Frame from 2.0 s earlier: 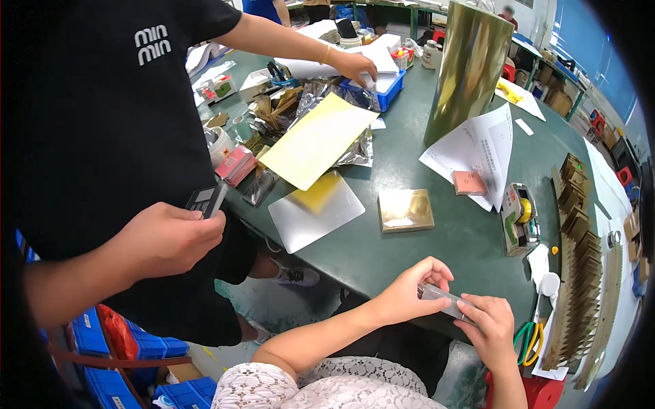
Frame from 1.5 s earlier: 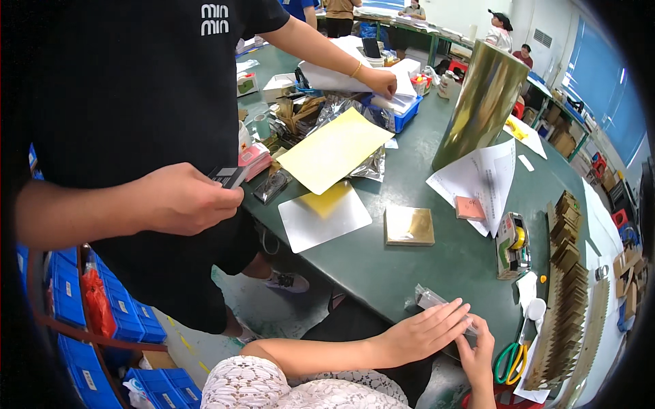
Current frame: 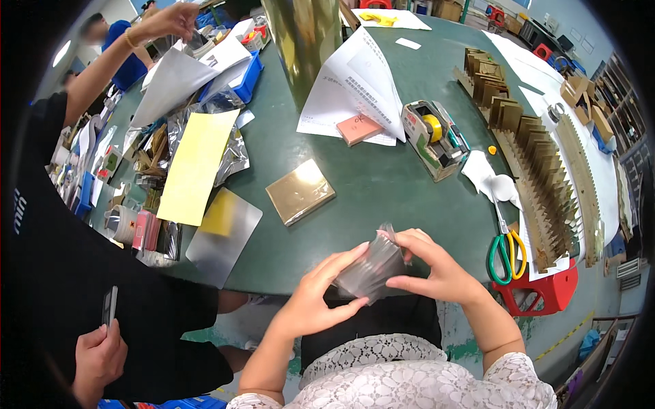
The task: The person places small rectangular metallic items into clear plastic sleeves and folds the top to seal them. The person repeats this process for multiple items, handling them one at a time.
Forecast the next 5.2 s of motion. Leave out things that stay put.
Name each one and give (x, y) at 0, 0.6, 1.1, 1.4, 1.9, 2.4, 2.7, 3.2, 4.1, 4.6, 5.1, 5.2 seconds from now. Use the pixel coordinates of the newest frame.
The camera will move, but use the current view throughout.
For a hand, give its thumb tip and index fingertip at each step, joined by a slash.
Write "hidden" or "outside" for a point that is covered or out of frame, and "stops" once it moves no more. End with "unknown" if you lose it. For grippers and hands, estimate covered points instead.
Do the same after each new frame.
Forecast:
stack of gold metal plates in clear wrap: (370, 269) (386, 266) (387, 267) (386, 267) (382, 270) (383, 269) (383, 269) (384, 269) (376, 271) (387, 268) (390, 274) (387, 279)
left hand: (367, 308)/(355, 238) (366, 286)/(365, 245) (389, 277)/(378, 249) (397, 267)/(381, 240) (367, 284)/(363, 279) (379, 292)/(393, 282) (372, 291)/(392, 282) (373, 288)/(395, 283) (385, 290)/(398, 281) (369, 287)/(366, 269) (367, 275)/(380, 265) (372, 287)/(381, 269)
right hand: (392, 280)/(384, 234) (401, 281)/(407, 251) (423, 275)/(415, 244) (422, 264)/(418, 258) (407, 273)/(395, 263) (402, 271)/(390, 255) (445, 190)/(438, 166) (462, 165)/(459, 165) (398, 275)/(377, 232) (415, 267)/(407, 246) (408, 282)/(399, 260) (407, 291)/(398, 263)

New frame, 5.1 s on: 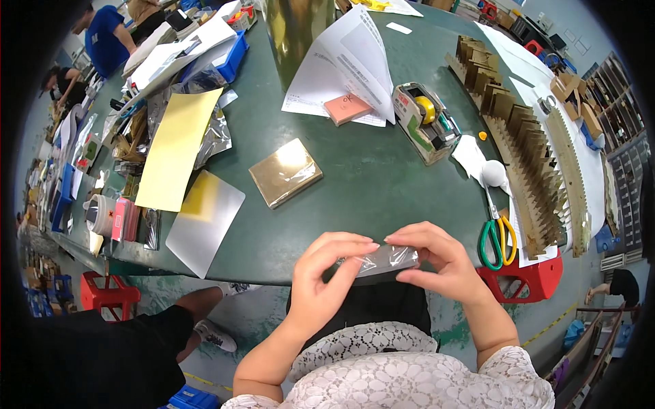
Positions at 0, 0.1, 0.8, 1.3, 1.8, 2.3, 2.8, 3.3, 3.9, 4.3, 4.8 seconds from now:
stack of gold metal plates in clear wrap: (381, 260) (378, 265) (378, 255) (380, 253) (380, 253) (378, 248) (393, 275) (405, 238) (385, 248) (379, 247) (379, 248)
left hand: (357, 260)/(370, 250) (363, 273)/(372, 254) (361, 272)/(377, 264) (370, 273)/(376, 260) (370, 269)/(376, 259) (374, 273)/(385, 257) (383, 297)/(395, 269) (388, 292)/(383, 237) (396, 275)/(341, 202) (403, 279)/(347, 198) (405, 280)/(343, 198)
right hand: (400, 267)/(391, 244) (398, 277)/(389, 247) (441, 130)/(442, 135) (463, 155)/(458, 157) (395, 285)/(402, 236) (389, 263)/(407, 217) (410, 255)/(369, 271) (419, 251)/(403, 224) (395, 278)/(414, 260) (409, 280)/(410, 280) (407, 278)/(410, 273)

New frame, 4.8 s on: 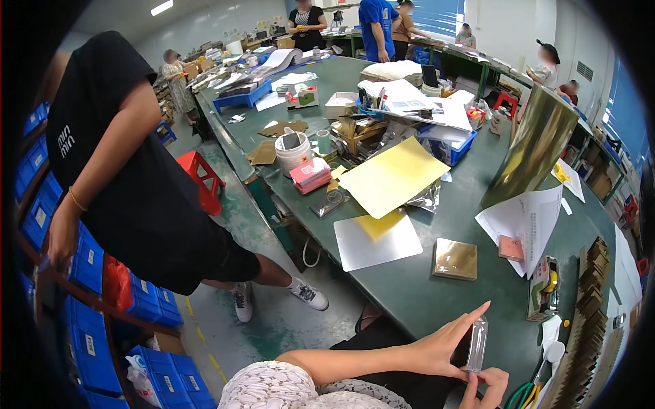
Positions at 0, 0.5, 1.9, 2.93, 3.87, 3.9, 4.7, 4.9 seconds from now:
left hand: (468, 377)/(485, 300) (478, 374)/(494, 301) (474, 360)/(485, 300) (467, 375)/(487, 301) (471, 374)/(487, 322) stops
right hand: (470, 377)/(476, 373) (519, 350)/(525, 340) (524, 350)/(520, 347) (465, 359)/(488, 321) (554, 311)/(557, 306) (561, 310)/(563, 306) (546, 327)/(542, 328) (546, 329)/(542, 333)

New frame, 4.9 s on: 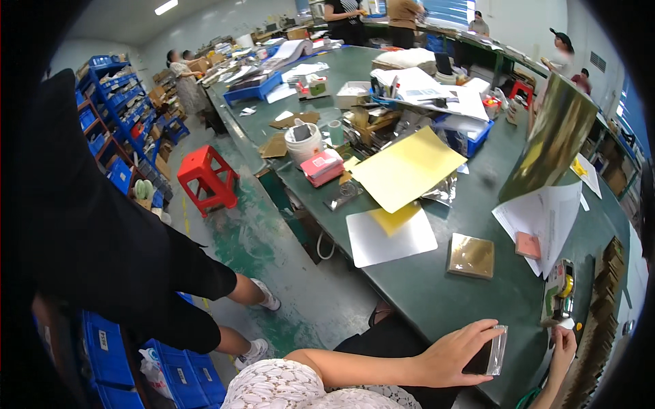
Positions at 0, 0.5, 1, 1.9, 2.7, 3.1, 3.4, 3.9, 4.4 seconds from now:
stack of gold metal plates in clear wrap: (491, 352) (491, 349) (492, 351) (481, 350) (475, 352) (470, 339) (452, 327) (454, 301) (465, 299)
yellow paper sheet: (407, 169) (407, 169) (407, 169) (407, 169) (407, 169) (407, 169) (407, 169) (407, 169) (425, 162)
left hand: (485, 373)/(501, 325) (477, 377)/(497, 332) (478, 375)/(503, 334) (465, 370)/(480, 313) (468, 376)/(525, 330) (463, 366)/(509, 316) (427, 346)/(462, 298) (435, 319)/(458, 277) (376, 184)/(386, 171)
right hand: (559, 328)/(555, 331) (514, 341)/(521, 313) (505, 335)/(515, 312) (474, 374)/(482, 327) (448, 370)/(494, 326) (451, 367)/(493, 320) (442, 357)/(476, 309) (456, 329)/(472, 281) (478, 353)/(492, 334)

